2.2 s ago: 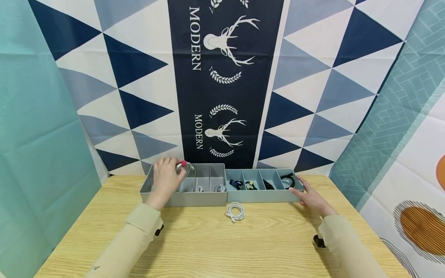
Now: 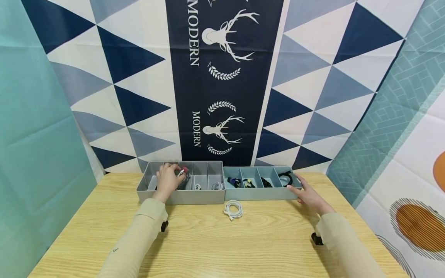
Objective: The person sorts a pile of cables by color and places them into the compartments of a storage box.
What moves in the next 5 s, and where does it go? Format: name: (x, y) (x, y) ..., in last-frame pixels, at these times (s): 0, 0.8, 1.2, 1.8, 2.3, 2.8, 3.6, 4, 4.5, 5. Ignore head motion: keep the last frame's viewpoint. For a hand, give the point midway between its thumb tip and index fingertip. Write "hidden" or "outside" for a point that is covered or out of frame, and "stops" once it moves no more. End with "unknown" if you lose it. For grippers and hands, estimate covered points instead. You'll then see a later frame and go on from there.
left hand: (190, 173) (190, 176) (190, 178) (194, 178) (198, 179) (202, 183) (213, 194) (222, 199) (228, 204) (230, 207)

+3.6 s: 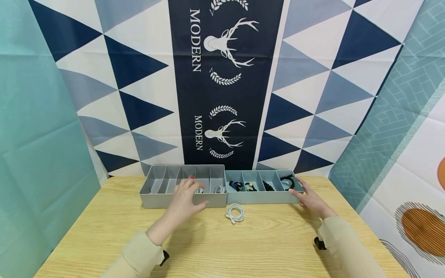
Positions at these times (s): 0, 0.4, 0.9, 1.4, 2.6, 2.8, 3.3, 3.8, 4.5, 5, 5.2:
coiled white cable: (235, 213) (235, 213) (235, 213) (235, 213) (235, 213) (236, 213) (237, 215) (235, 220) (233, 224) (229, 225) (228, 223)
left hand: (215, 196) (224, 201) (229, 207) (232, 210) (239, 217) (238, 219) (238, 220) (237, 226) (236, 225) (233, 221) (232, 220)

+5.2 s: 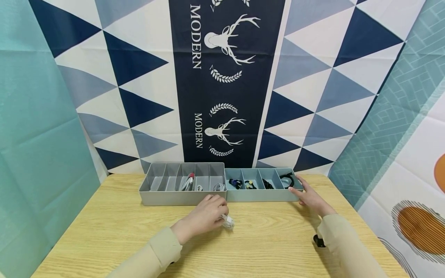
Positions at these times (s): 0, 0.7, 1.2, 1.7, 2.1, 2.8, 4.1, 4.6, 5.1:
coiled white cable: (227, 222) (222, 218) (218, 212) (212, 206) (208, 202) (200, 191) (176, 169) (172, 169) (171, 171)
left hand: (232, 218) (227, 214) (221, 208) (216, 203) (212, 198) (204, 187) (178, 167) (174, 166) (174, 170)

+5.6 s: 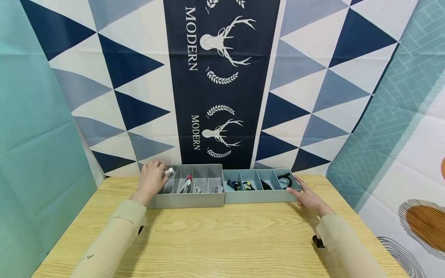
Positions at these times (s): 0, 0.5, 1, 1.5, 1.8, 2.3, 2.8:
coiled white cable: (168, 175) (170, 174) (170, 174) (170, 177) (169, 179) (170, 181) (168, 186)
left hand: (173, 172) (176, 173) (176, 173) (176, 177) stops

